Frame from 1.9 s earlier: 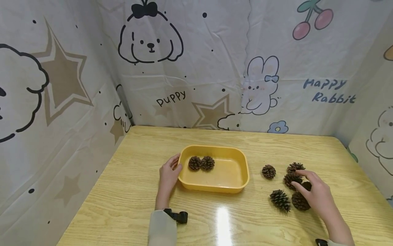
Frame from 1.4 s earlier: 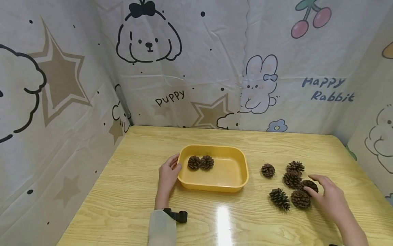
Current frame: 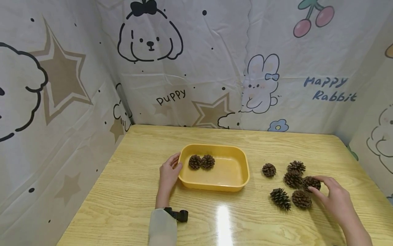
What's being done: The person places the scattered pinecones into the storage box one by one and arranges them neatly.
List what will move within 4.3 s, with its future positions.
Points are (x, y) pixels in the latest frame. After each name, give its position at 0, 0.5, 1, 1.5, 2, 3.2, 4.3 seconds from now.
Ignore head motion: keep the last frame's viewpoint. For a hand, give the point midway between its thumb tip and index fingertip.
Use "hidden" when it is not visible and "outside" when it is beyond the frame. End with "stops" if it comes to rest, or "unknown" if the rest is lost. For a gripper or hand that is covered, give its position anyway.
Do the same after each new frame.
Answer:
round brown pinecone: (311, 184) (311, 184) (306, 181) (295, 178) (282, 172) (239, 160) (226, 158)
right hand: (308, 181) (308, 180) (303, 179) (293, 175) (282, 171) (240, 159) (226, 156)

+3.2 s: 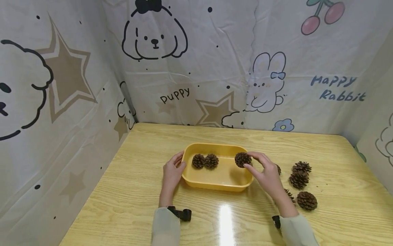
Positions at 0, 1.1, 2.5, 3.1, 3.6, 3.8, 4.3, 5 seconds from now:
round brown pinecone: (243, 160) (230, 158) (226, 160) stops
right hand: (245, 159) (230, 155) (223, 158) (221, 158) (221, 156) (222, 156) (230, 156) (244, 162)

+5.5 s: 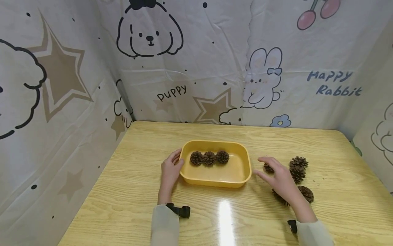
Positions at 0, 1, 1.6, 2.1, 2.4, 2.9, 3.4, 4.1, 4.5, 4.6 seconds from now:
plump brown pinecone: (305, 195) (305, 195) (305, 195) (305, 195) (303, 195) (304, 196) (305, 192) (302, 187) (296, 184) (295, 183)
right hand: (255, 165) (284, 179) (297, 187) (299, 191) (299, 192) (299, 193) (302, 189) (301, 184) (296, 181) (295, 180)

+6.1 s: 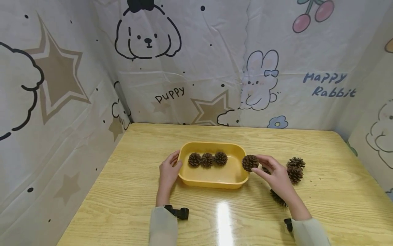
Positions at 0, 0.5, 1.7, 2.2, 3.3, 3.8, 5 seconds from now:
plump brown pinecone: (251, 163) (243, 159) (236, 157) (234, 157) (230, 158) stops
right hand: (252, 161) (245, 157) (236, 156) (233, 156) (231, 156) (230, 156) (228, 157)

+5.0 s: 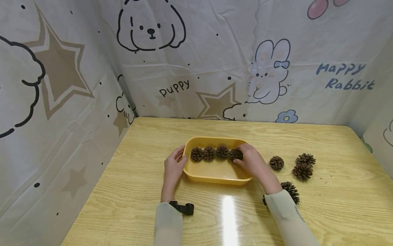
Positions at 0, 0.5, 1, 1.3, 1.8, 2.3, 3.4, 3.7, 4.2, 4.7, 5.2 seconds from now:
right hand: (234, 154) (234, 152) (238, 151) (241, 152) (249, 155) (260, 157) (288, 158) (295, 159) (303, 164) (302, 167) (303, 169)

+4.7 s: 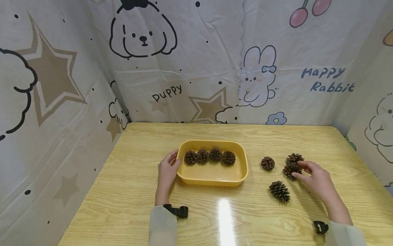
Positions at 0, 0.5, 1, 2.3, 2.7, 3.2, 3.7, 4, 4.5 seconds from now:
open-scaled brown pinecone: (292, 172) (292, 171) (293, 172) (285, 165) (278, 164) (267, 163) (253, 162) (244, 162) (231, 163)
right hand: (291, 166) (293, 168) (293, 168) (288, 162) (281, 162) (270, 161) (256, 160) (248, 160) (234, 161)

